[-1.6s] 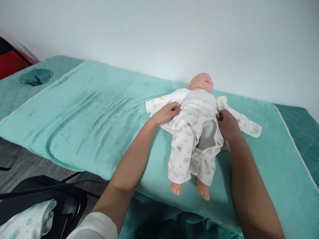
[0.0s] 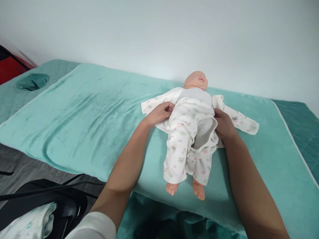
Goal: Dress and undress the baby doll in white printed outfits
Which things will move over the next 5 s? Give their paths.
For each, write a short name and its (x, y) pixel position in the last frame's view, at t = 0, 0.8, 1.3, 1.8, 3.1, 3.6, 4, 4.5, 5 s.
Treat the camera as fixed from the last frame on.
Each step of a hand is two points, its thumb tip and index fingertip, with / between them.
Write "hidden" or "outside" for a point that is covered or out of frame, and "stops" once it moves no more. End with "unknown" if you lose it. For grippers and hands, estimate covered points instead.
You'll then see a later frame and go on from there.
left hand: (173, 116)/(175, 112) (177, 104)/(175, 109) (183, 110)/(179, 109) (182, 113)/(182, 108) (184, 110)/(183, 106) (184, 109)/(185, 107) (181, 107)/(182, 105) (179, 109)/(180, 106) (182, 95)/(183, 96)
right hand: (205, 116)/(205, 114) (205, 113)/(203, 112) (207, 114)/(204, 109) (202, 119)/(201, 111) (202, 113)/(201, 110) (206, 110)/(204, 111) (205, 110)/(202, 110) (207, 111)/(205, 110) (208, 107)/(206, 105)

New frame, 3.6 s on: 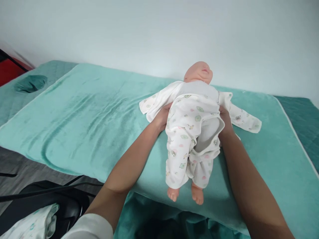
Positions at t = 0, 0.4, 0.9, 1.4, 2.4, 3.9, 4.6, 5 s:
baby doll: (194, 115) (193, 115) (192, 116) (190, 120) stops
left hand: (184, 108)/(185, 105) (180, 105)/(182, 103) (179, 108)/(180, 105) (181, 93)/(182, 94) (186, 91)/(185, 91) (177, 91)/(179, 91) (167, 116)/(168, 113) (166, 130)/(163, 134)
right hand: (207, 109)/(205, 109) (205, 108)/(202, 109) (207, 109)/(205, 109) (209, 105)/(207, 103) (204, 95)/(201, 102) (201, 92)/(204, 97) (197, 111)/(191, 108) (194, 110)/(188, 108)

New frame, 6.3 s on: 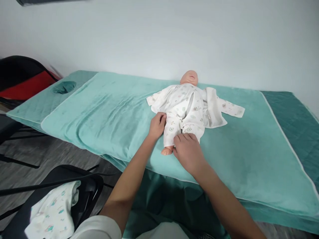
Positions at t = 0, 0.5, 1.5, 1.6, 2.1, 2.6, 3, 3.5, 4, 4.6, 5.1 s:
white printed baby pants: (183, 118) (183, 120) (182, 122) (183, 122) (184, 128) (183, 128) (184, 128) (183, 128) (182, 123) (184, 122) (183, 121)
left hand: (165, 116)/(166, 118) (165, 116)/(166, 117) (164, 116)/(166, 116) (164, 113)/(166, 112) (184, 84)/(183, 86) (179, 85)/(174, 86) (177, 85)/(173, 86) (175, 87)/(177, 88) (170, 99)/(173, 93) (165, 121)/(169, 120) (171, 152)/(174, 145)
right hand: (177, 145)/(177, 145) (181, 153)/(178, 152) (193, 149)/(195, 154) (198, 133)/(198, 136) (192, 84)/(193, 86) (193, 86)/(193, 93) (195, 86)/(194, 90) (193, 87)/(194, 89) (200, 100)/(197, 94) (196, 132)/(193, 124) (200, 143)/(197, 137)

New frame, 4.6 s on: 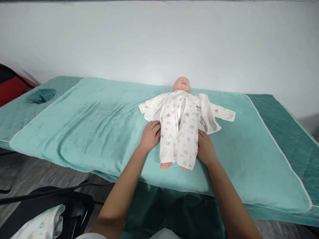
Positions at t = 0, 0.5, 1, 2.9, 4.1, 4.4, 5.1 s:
white printed baby pants: (179, 129) (179, 133) (181, 144) (184, 126) (180, 132) stops
left hand: (160, 130)/(164, 128) (169, 164)/(171, 156) (159, 166)/(166, 164) (173, 124)/(172, 125) (148, 118)/(148, 115) (147, 117)/(144, 116) (179, 113)/(179, 116)
right hand: (192, 139)/(188, 131) (197, 151)/(194, 144) (197, 153)/(193, 147) (186, 130)/(184, 126) (212, 124)/(215, 124) (212, 118)/(216, 121) (190, 94)/(193, 97)

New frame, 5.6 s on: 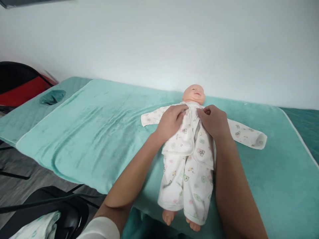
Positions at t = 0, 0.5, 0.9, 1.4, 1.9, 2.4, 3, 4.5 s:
left hand: (184, 113)/(190, 110) (194, 103)/(195, 106) (196, 100)/(195, 102) (194, 102)/(195, 103) (194, 106)/(195, 102) (190, 106)/(196, 106) (190, 114)/(194, 114) (194, 116)/(195, 122)
right hand: (199, 110)/(202, 115) (201, 109)/(201, 112) (202, 103)/(201, 103) (196, 107)/(195, 104) (194, 110)/(196, 105) (196, 111)/(197, 109) (194, 121)/(200, 122) (193, 123)/(196, 117)

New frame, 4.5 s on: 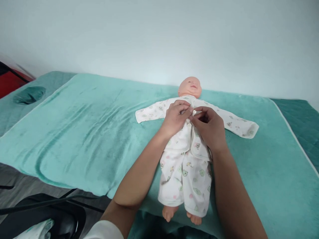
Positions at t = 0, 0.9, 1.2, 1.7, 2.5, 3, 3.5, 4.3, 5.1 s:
left hand: (192, 109)/(193, 116) (192, 127)/(190, 128) (190, 128)/(188, 129) (198, 127)/(193, 128) (200, 127)/(190, 124) (198, 128)/(190, 126) (192, 129)/(190, 126) (191, 132)/(190, 128) (154, 123)/(158, 115)
right hand: (191, 117)/(194, 111) (196, 132)/(199, 134) (197, 132)/(199, 136) (194, 126)/(196, 124) (192, 133)/(194, 125) (188, 133)/(194, 127) (189, 133)/(195, 128) (195, 123)/(195, 130) (196, 145)/(192, 133)

